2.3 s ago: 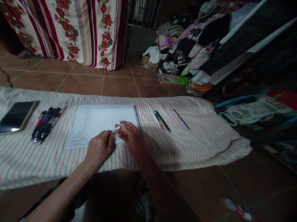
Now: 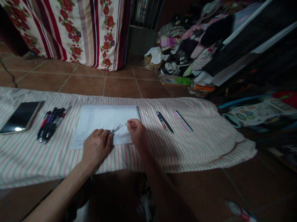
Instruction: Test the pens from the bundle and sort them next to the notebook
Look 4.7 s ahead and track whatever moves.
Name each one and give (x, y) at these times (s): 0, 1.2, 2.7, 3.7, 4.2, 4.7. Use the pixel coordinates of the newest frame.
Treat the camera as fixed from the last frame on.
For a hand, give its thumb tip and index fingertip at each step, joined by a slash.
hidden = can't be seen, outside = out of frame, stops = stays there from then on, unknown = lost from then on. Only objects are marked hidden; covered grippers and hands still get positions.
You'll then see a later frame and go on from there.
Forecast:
right hand: (128, 124)/(127, 122) (132, 127)/(131, 122) (127, 122)/(124, 123) (122, 127)/(121, 129) (123, 126)/(121, 125) (120, 125)/(119, 127)

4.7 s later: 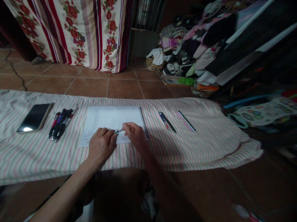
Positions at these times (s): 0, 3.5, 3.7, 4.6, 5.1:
black and clear pen barrel: (116, 131) (110, 138) (110, 139) (109, 136) (106, 134)
thin white ink refill: hidden hidden (120, 134) (122, 131) (125, 126)
left hand: (116, 134)/(115, 134) (106, 143)/(106, 133) (111, 140)/(109, 131) (107, 140)/(107, 138) (104, 138)/(103, 137)
right hand: (124, 125)/(123, 127) (123, 129)/(122, 132) (123, 129)/(122, 132) (130, 124)/(129, 127) (136, 121)/(136, 124)

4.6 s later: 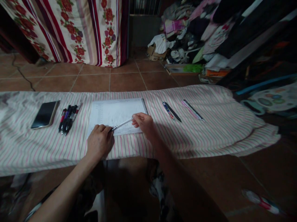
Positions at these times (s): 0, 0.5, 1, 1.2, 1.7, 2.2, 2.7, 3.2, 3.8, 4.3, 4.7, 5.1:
black and clear pen barrel: (114, 128) (111, 126) (111, 123) (111, 123) (99, 126) (99, 126) (99, 126) (99, 126) (107, 122) stops
thin white ink refill: (125, 123) (129, 118) (127, 117) (125, 117) (128, 115) (128, 117) (127, 118) (129, 117) (126, 121) stops
left hand: (112, 132)/(112, 130) (109, 130)/(108, 129) (108, 125)/(109, 124) (109, 125)/(110, 121) (117, 123)/(118, 117) (122, 121)/(123, 119) (125, 122)/(124, 123) (127, 123)/(127, 123) (115, 122)/(116, 119) (107, 122)/(108, 120) (105, 124)/(106, 123) (106, 124)/(107, 123)
right hand: (133, 115)/(133, 119) (139, 112)/(139, 115) (137, 112)/(137, 114) (135, 113)/(135, 115) (139, 110)/(138, 112) (136, 111)/(135, 113) (146, 110)/(143, 110) (144, 111)/(142, 111) (140, 112)/(139, 113) (139, 112)/(138, 114) stops

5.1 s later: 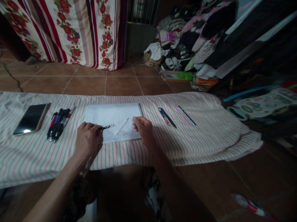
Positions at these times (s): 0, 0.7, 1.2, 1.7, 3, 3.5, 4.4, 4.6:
black and clear pen barrel: (104, 128) (105, 127) (105, 124) (106, 127) (118, 130) (121, 130) (115, 129) (119, 128)
thin white ink refill: (122, 126) (122, 126) (122, 126) (123, 124) (120, 124) (123, 124) (128, 122) (136, 118)
left hand: (101, 129)/(101, 128) (102, 129)/(101, 129) (99, 129)/(103, 123) (103, 131)/(105, 128) (117, 131)/(115, 133) (117, 132)/(116, 134) (118, 129)/(116, 132) (115, 129)/(117, 131)
right hand: (134, 118)/(134, 122) (132, 118)/(132, 122) (125, 124)/(122, 123) (118, 129)/(119, 130) (125, 128)/(120, 124) (124, 127)/(121, 125) (131, 117)/(131, 124) (138, 114)/(136, 119)

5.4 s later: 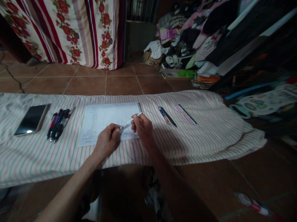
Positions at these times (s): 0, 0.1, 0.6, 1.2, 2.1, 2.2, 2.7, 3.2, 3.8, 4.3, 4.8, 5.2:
black and clear pen barrel: (121, 128) (121, 128) (121, 127) (121, 127) (108, 122) (107, 122) (108, 123) (110, 123) (116, 127) (118, 128) stops
thin white ink refill: (132, 119) (132, 120) (127, 121) (126, 123) (111, 115) (110, 115) (112, 116) (114, 117) (121, 122) (125, 124) (125, 126) hidden
left hand: (119, 129)/(119, 131) (119, 129)/(120, 131) (120, 128)/(120, 129) (121, 128)/(120, 130) (109, 122)/(108, 126) (107, 122)/(107, 126) (108, 124)/(108, 126) (110, 124)/(109, 127) (116, 128)/(115, 131) (117, 132)/(117, 132) stops
right hand: (135, 115)/(132, 119) (133, 116)/(130, 120) (127, 121)/(122, 121) (127, 120)/(124, 121) (143, 119)/(140, 117) (140, 120)/(138, 119) (131, 124)/(132, 125) (129, 122)/(130, 124) (130, 121)/(129, 120) (131, 123)/(128, 122) (132, 124)/(128, 123) (131, 125)/(128, 125)

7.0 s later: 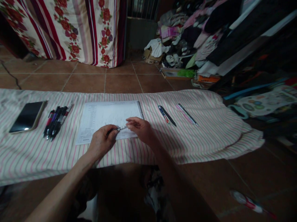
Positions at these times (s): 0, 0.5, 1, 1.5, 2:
black and clear pen barrel: (118, 129) (119, 127) (117, 125) (113, 125) (116, 127)
left hand: (116, 130)/(117, 129) (116, 130)/(117, 130) (114, 128)/(115, 128) stops
right hand: (129, 126)/(126, 121) (132, 120)/(130, 117) (135, 120)/(133, 118) (130, 120)/(129, 118) (132, 120)/(128, 119)

